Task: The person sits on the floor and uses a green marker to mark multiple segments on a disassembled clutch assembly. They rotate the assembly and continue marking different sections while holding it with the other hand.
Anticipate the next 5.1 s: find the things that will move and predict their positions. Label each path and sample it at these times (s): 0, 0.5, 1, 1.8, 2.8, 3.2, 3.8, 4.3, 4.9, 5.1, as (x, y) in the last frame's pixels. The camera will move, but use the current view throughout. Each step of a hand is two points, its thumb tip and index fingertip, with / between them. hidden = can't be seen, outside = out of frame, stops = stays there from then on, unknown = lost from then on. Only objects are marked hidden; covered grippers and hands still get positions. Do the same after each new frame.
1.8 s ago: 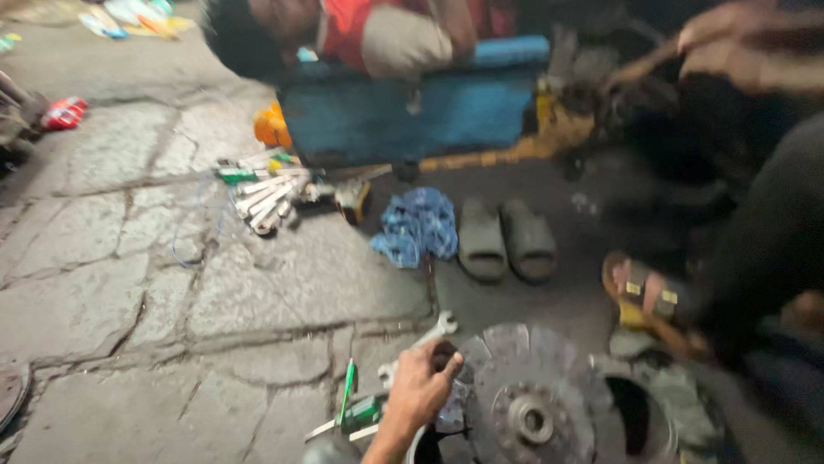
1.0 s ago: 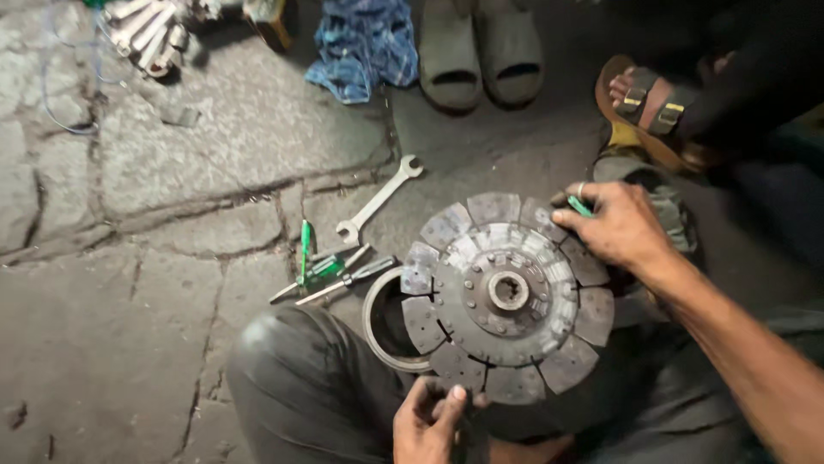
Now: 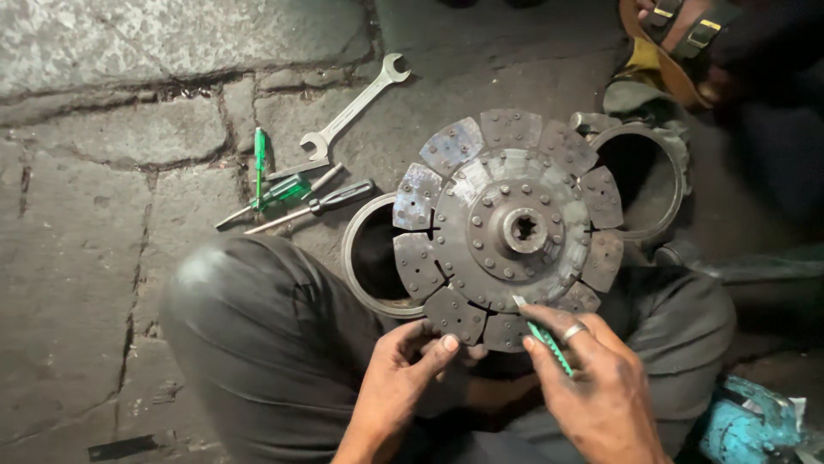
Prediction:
green utility knife: (548, 344) (544, 331) (553, 334) (556, 318) (552, 330) (573, 326) (539, 341) (556, 327) (558, 333) (557, 334)
right hand: (530, 345)/(531, 308) (532, 329)/(528, 304) (545, 326)/(540, 303) (540, 317)/(539, 300) (551, 329)/(554, 303) (549, 333)/(554, 312) (553, 331)/(552, 306) (556, 333)/(552, 306) (558, 338)/(559, 303) (561, 336)/(559, 302)

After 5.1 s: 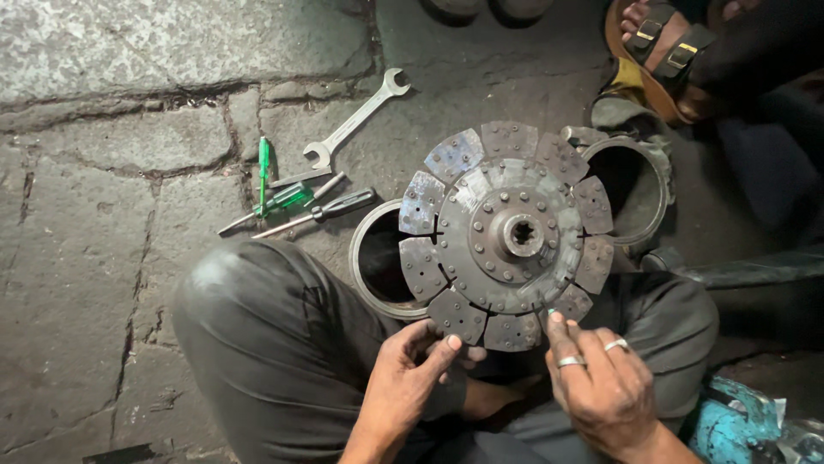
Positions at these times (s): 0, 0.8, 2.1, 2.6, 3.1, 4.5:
segmented metal clutch disc: (510, 236) (522, 244) (518, 263) (520, 260) (504, 258) (504, 255)
green utility knife: (561, 334) (559, 391) (662, 379) (606, 365) (585, 342) (604, 301)
left hand: (458, 339)/(466, 338) (509, 119)/(483, 90) (407, 171)/(376, 178) (439, 145)/(423, 143) (461, 164)/(438, 156) (462, 162)/(439, 156)
right hand: (565, 336)/(563, 303) (580, 344)/(573, 346) (634, 331)/(624, 306) (607, 369)/(612, 335) (591, 352)/(590, 311) (609, 327)/(609, 284)

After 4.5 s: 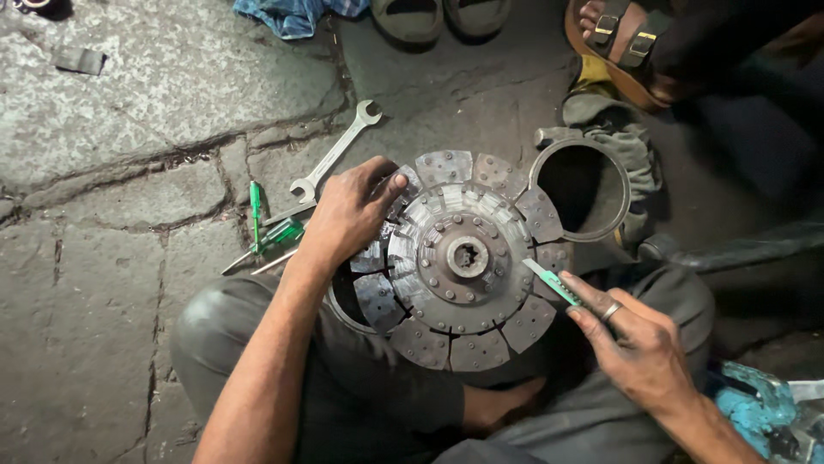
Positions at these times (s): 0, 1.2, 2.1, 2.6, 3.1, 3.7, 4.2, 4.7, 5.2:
right hand: (574, 317)/(566, 276) (612, 310)/(560, 271) (603, 310)/(542, 271) (601, 313)/(545, 270) (591, 317)/(550, 266) (586, 322)/(550, 269) (582, 328)/(547, 272) (574, 325)/(546, 267) (573, 324)/(544, 269)

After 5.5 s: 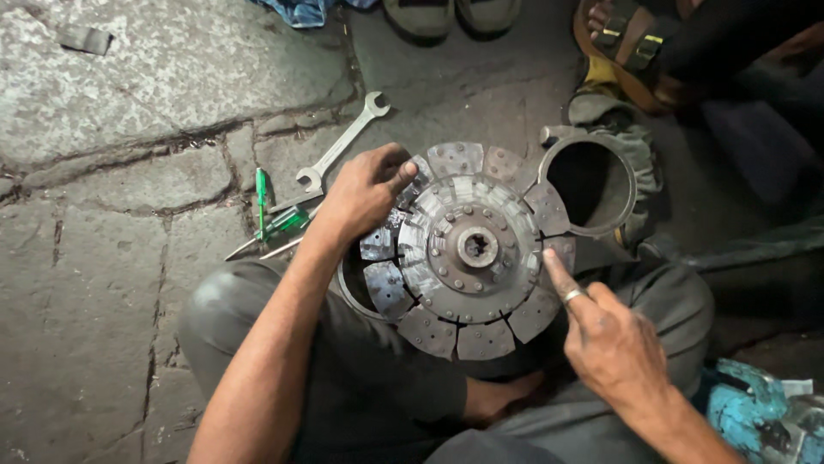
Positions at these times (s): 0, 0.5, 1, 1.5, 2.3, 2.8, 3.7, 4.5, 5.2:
green utility knife: (570, 290) (568, 291) (573, 287) (577, 287) (580, 297) (577, 318) (577, 311) (555, 337) (537, 347)
right hand: (576, 324)/(548, 264) (576, 325)/(544, 264) (594, 317)/(539, 254) (608, 311)/(532, 254) (600, 316)/(551, 258) (578, 331)/(550, 285) (575, 335)/(542, 283) (561, 347)/(530, 292) (549, 350)/(518, 290)

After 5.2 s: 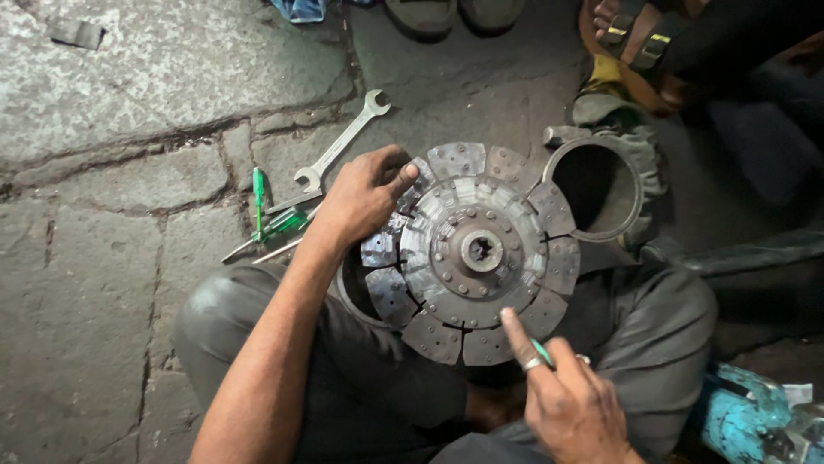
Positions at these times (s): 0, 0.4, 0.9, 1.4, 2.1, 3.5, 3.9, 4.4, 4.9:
green utility knife: (538, 351) (535, 333) (538, 335) (546, 329) (548, 338) (563, 340) (562, 313) (569, 321) (575, 330)
right hand: (550, 353)/(519, 293) (542, 358)/(520, 306) (540, 363)/(509, 298) (555, 373)/(510, 299) (553, 367)/(507, 293) (565, 360)/(519, 290) (565, 358)/(523, 288) (565, 352)/(526, 285) (570, 351)/(530, 281)

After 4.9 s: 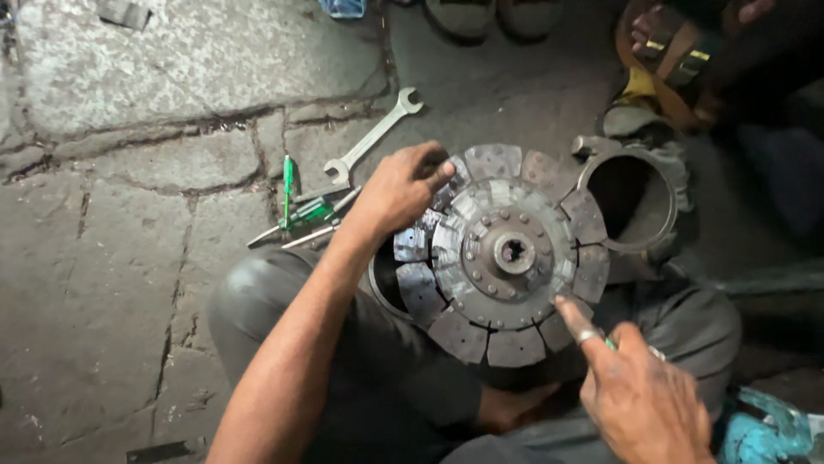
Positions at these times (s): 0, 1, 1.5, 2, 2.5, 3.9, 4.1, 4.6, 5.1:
green utility knife: (600, 338) (601, 324) (604, 312) (604, 294) (605, 302) hidden hidden hidden hidden
right hand: (594, 359)/(556, 287) (596, 345)/(561, 272) (597, 342)/(565, 275) (603, 335)/(576, 271) (602, 338)/(578, 275) (609, 340)/(590, 280) (613, 342)/(591, 281) (614, 329)/(590, 270) (617, 325)/(594, 266)

